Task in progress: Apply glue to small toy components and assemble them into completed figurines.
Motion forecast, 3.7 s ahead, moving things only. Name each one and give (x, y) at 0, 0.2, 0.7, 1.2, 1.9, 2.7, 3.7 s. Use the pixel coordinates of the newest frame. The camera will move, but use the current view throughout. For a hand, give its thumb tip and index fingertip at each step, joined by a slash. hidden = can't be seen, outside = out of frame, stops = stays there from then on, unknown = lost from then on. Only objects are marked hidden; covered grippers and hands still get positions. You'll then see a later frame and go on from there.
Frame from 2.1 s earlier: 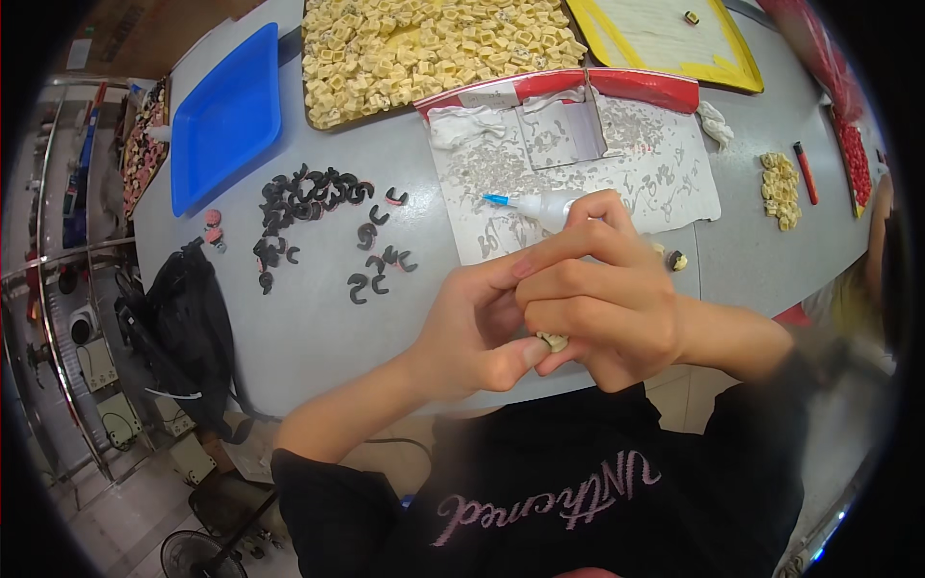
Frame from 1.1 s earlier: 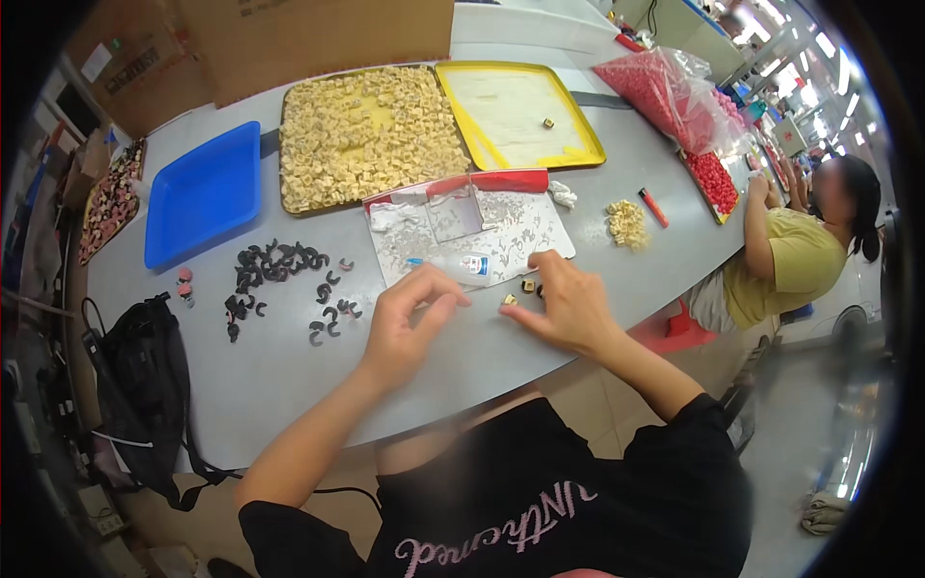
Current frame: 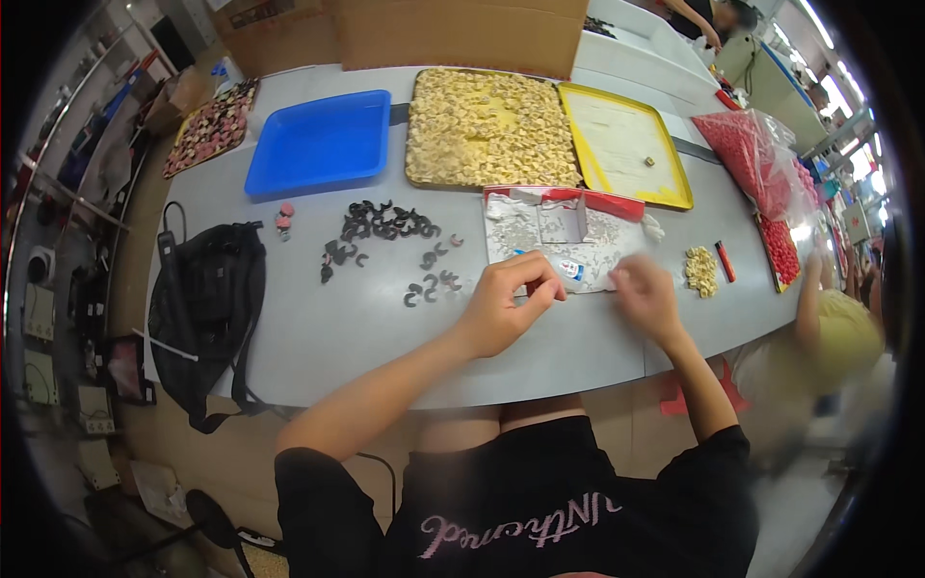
glue bottle with blue nozzle: (564, 267) (564, 267) (564, 267) (564, 267) (564, 267) (558, 261) (630, 199)
left hand: (552, 287)/(552, 297) (548, 287)/(548, 297) (532, 282)/(530, 291) (403, 235)/(401, 216) (383, 304)/(377, 286) (428, 265)/(427, 253) (577, 296)/(568, 265)
right hand: (614, 273)/(622, 273) (655, 197)/(654, 210) (647, 151)/(654, 148) (643, 212)/(643, 205) (555, 288)/(562, 264) (567, 281)/(568, 245) (662, 181)/(619, 188)

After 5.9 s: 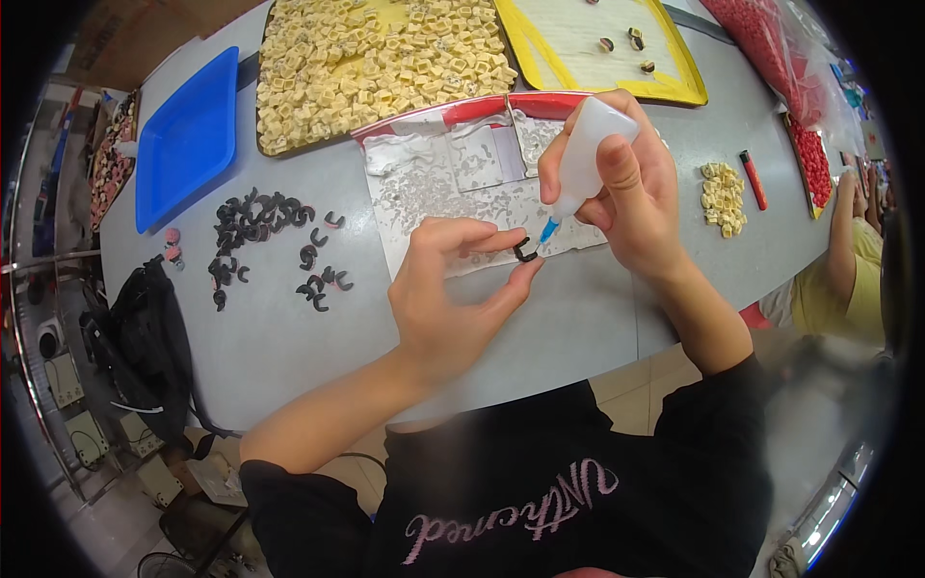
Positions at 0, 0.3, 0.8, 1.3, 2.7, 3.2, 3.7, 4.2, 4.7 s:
glue bottle with blue nozzle: (588, 155) (588, 154) (598, 154) (589, 157) (663, 66) (587, 185) (593, 178) stops
black C-shaped toy piece: (523, 251) (522, 251) (524, 253) (527, 255) (531, 255) (530, 256) (544, 256) (533, 250) (487, 219)
cream toy head piece: hidden hidden hidden hidden hidden hidden hidden (690, 79) (530, 186)
left hand: (527, 263)/(487, 228) (528, 265)/(488, 229) (529, 265)/(490, 231) (526, 271)/(485, 230) (531, 271)/(483, 229) (533, 269)/(489, 232) (544, 268)/(507, 234) (529, 260)/(489, 227) (505, 235)/(436, 208)
right hand: (605, 136)/(569, 117) (608, 136)/(571, 117) (623, 136)/(582, 115) (616, 136)/(580, 119) (692, 78)/(672, 58) (604, 215)/(623, 187) (702, 168)/(707, 165) (695, 90)/(692, 79) (544, 194)/(534, 161)

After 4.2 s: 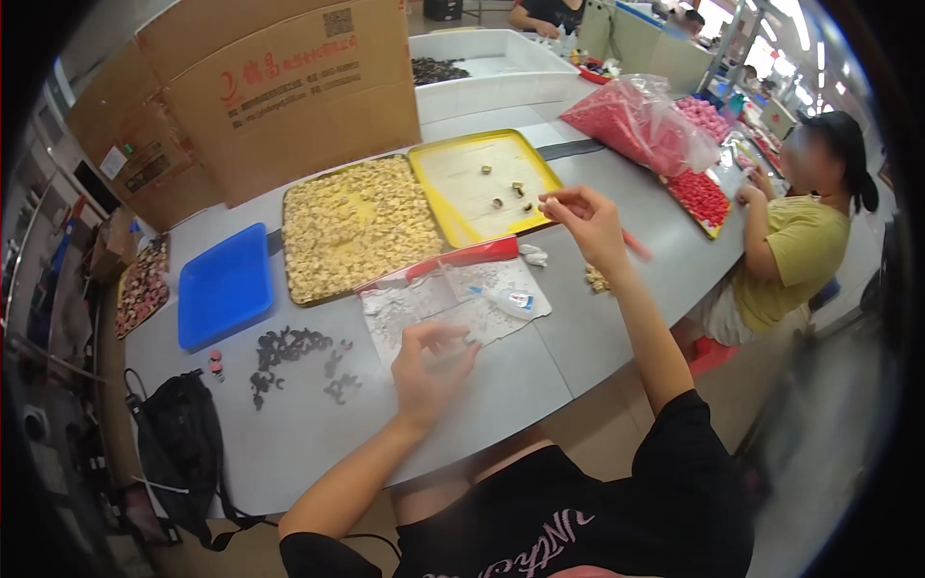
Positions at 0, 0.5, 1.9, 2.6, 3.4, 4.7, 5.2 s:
black C-shaped toy piece: (470, 340) (437, 323) hidden hidden hidden (466, 362) (461, 359)
cream toy head piece: (545, 204) (454, 299) hidden hidden hidden (470, 361) (466, 357)
left hand: (471, 349)/(440, 330) (450, 333)/(408, 319) (462, 344)/(433, 333) (477, 329)/(461, 323) (478, 329)/(454, 327) (483, 378)/(452, 347) (478, 370)/(440, 354)
right hand: (549, 210)/(547, 202) (462, 300)/(454, 285) (464, 328)/(455, 339) (516, 274)/(491, 280) (490, 299)/(481, 308) (473, 371)/(469, 376) (472, 365)/(468, 373)

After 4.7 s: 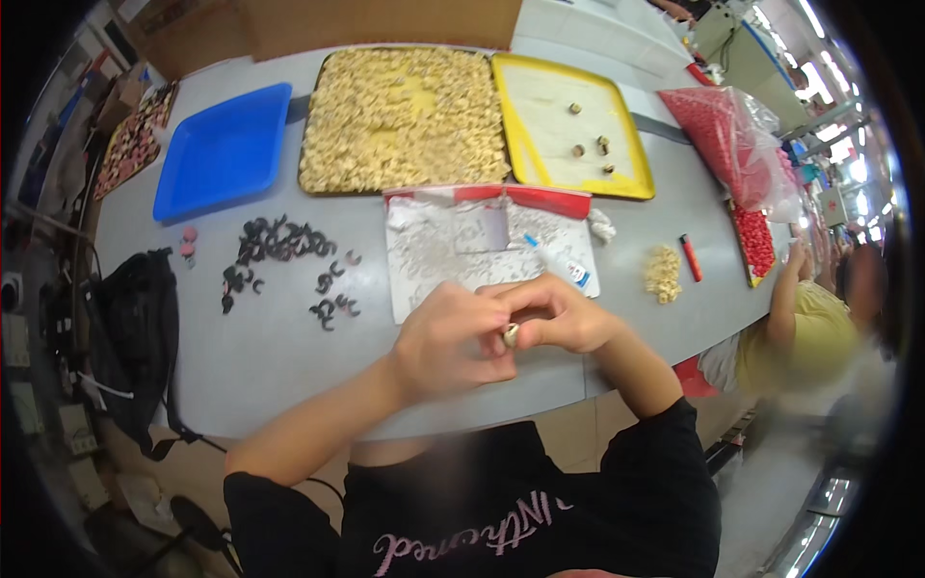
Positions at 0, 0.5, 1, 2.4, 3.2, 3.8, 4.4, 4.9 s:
black C-shaped toy piece: (506, 335) (504, 331) (508, 338) hidden (510, 298) (504, 312) stops
cream toy head piece: (512, 335) (510, 331) (513, 336) hidden (515, 298) (508, 312) stops
left hand: (512, 354)/(507, 320) (509, 343)/(488, 325) (523, 362)/(480, 348) (483, 299)/(447, 269) (498, 307)/(477, 277) (498, 319)/(480, 293) stops
right hand: (511, 349)/(501, 350) (522, 350)/(503, 348) (528, 360)/(502, 351) (499, 288)/(499, 274) (504, 318)/(502, 290) (492, 332)/(502, 303) stops

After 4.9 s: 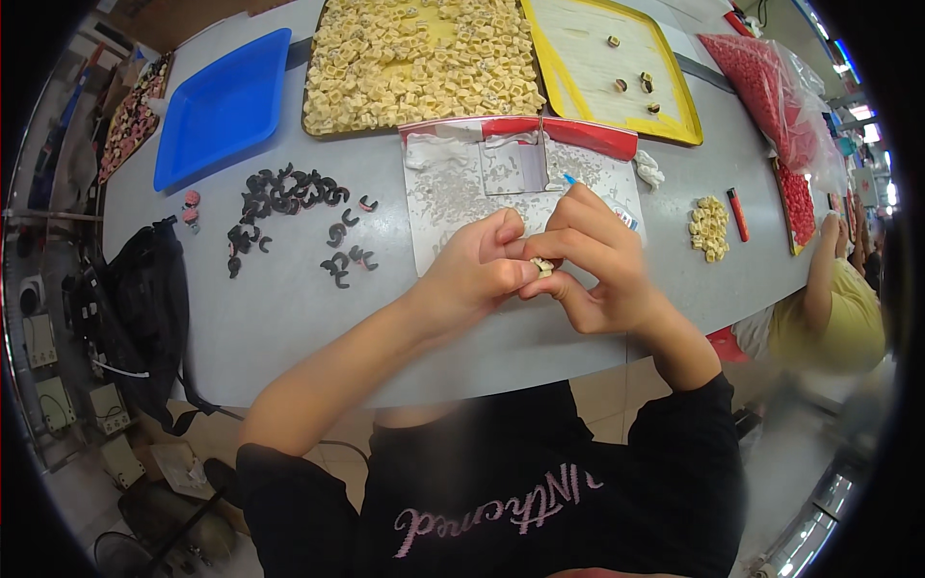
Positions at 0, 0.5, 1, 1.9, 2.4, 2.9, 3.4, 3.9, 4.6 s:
glue bottle with blue nozzle: (619, 215) (619, 215) (614, 214) (608, 211) (618, 211) (627, 112) (613, 105) (625, 98) (633, 105)
black C-shaped toy piece: (539, 266) (540, 265) (523, 249) (533, 283) (537, 297) stops
cream toy head piece: (543, 267) (542, 267) (532, 249) (551, 301) (541, 298) stops
left hand: (532, 268)/(507, 244) (532, 270)/(502, 243) (531, 265)/(474, 260) (532, 304)/(542, 290) (530, 259)/(522, 249) (329, 274)/(328, 249) (326, 267)/(320, 261) (406, 226)/(413, 208) (519, 243)/(529, 226)
right hand: (530, 286)/(533, 252) (528, 285)/(531, 253) (546, 285)/(546, 214) (618, 226)/(639, 186) (619, 228)/(639, 206) (612, 128)/(626, 115) (594, 119)/(611, 110) (619, 104)/(607, 84) (658, 105)/(623, 88)

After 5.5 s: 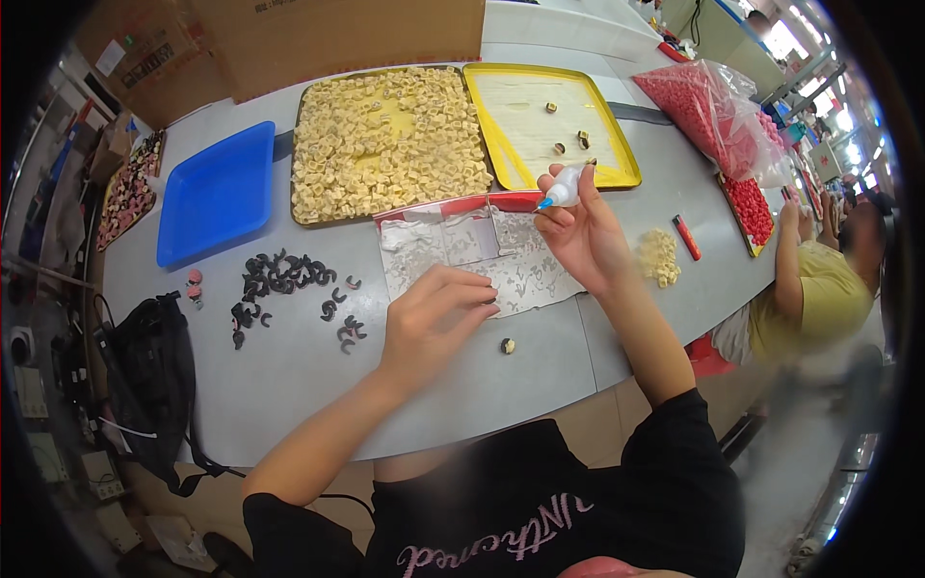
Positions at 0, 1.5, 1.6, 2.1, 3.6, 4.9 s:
glue bottle with blue nozzle: (564, 189) (550, 205) (549, 205) (546, 207) (544, 209) (534, 224)
left hand: (489, 311)/(491, 296) (484, 301)/(470, 272) (484, 301)/(471, 273) (485, 303)/(462, 268) stops
right hand: (598, 168)/(556, 169) (585, 178)/(538, 184) (584, 178)/(536, 184) (582, 178)/(533, 186) (576, 181)/(529, 190) (545, 208)/(518, 211)

